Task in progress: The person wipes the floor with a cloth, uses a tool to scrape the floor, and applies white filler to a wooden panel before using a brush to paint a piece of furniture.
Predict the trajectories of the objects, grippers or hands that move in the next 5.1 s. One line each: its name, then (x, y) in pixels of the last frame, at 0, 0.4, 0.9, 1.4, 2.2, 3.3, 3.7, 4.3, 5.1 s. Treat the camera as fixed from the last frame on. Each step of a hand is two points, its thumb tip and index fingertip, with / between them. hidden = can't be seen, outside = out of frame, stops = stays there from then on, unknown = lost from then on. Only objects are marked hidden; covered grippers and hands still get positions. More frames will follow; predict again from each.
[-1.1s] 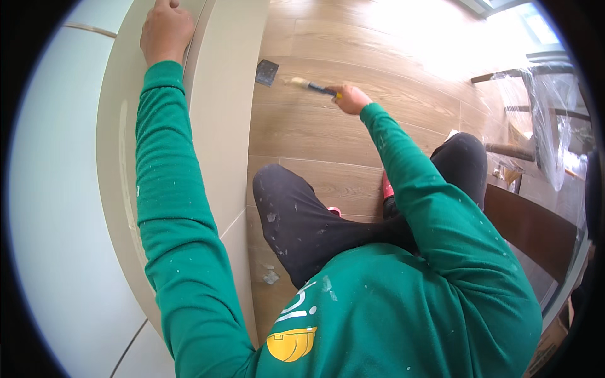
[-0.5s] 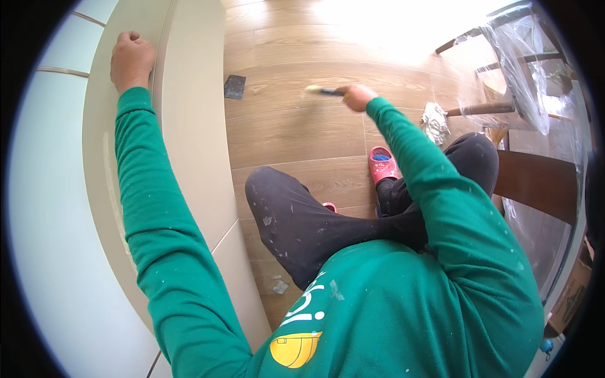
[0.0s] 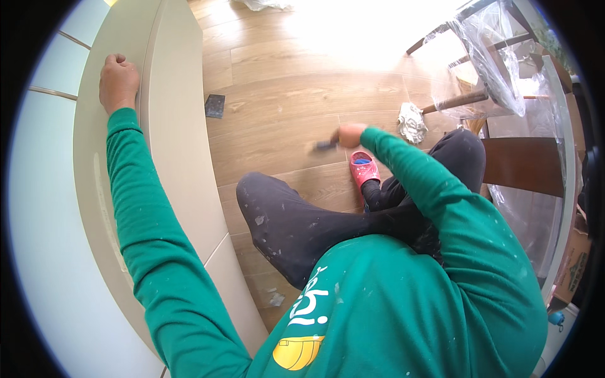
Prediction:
paint brush with dark handle: (326, 146) (304, 196) (295, 167) (354, 76) hidden (393, 91) (342, 82) (319, 73) (380, 108)
left hand: (121, 63)/(119, 58) (120, 66)/(118, 60) (118, 67)/(116, 62) (115, 67)/(116, 61) (103, 78)/(104, 70) (101, 92)/(99, 89) (95, 95)/(92, 93) (89, 97)/(87, 95) (89, 100)/(85, 100)
right hand: (342, 144)/(331, 143) (317, 187)/(309, 186) (306, 177)/(306, 173) (374, 96)/(372, 79) (338, 126)/(336, 125) (401, 97)/(397, 94) (353, 86)/(350, 82) (330, 77)/(323, 73) (390, 125)/(390, 122)

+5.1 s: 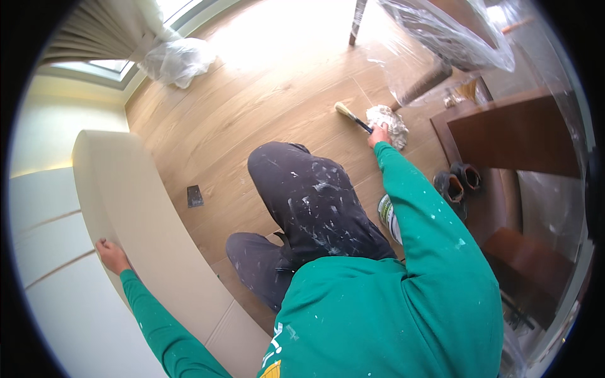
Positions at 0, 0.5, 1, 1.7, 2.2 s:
paint brush with dark handle: (356, 119) (382, 103) (411, 112) (266, 128) (314, 119)
crumpled white cloth: (389, 128) (393, 132) (453, 146) (248, 134) (249, 134)
left hand: (105, 240)/(103, 238) (105, 234)/(103, 230) (110, 229)/(108, 225) (108, 233)/(106, 228) (106, 237)/(104, 232)
right hand: (373, 135)/(373, 130) (394, 120)/(397, 114) (423, 133)/(426, 134) (268, 135)/(275, 135) (326, 131)/(328, 128)

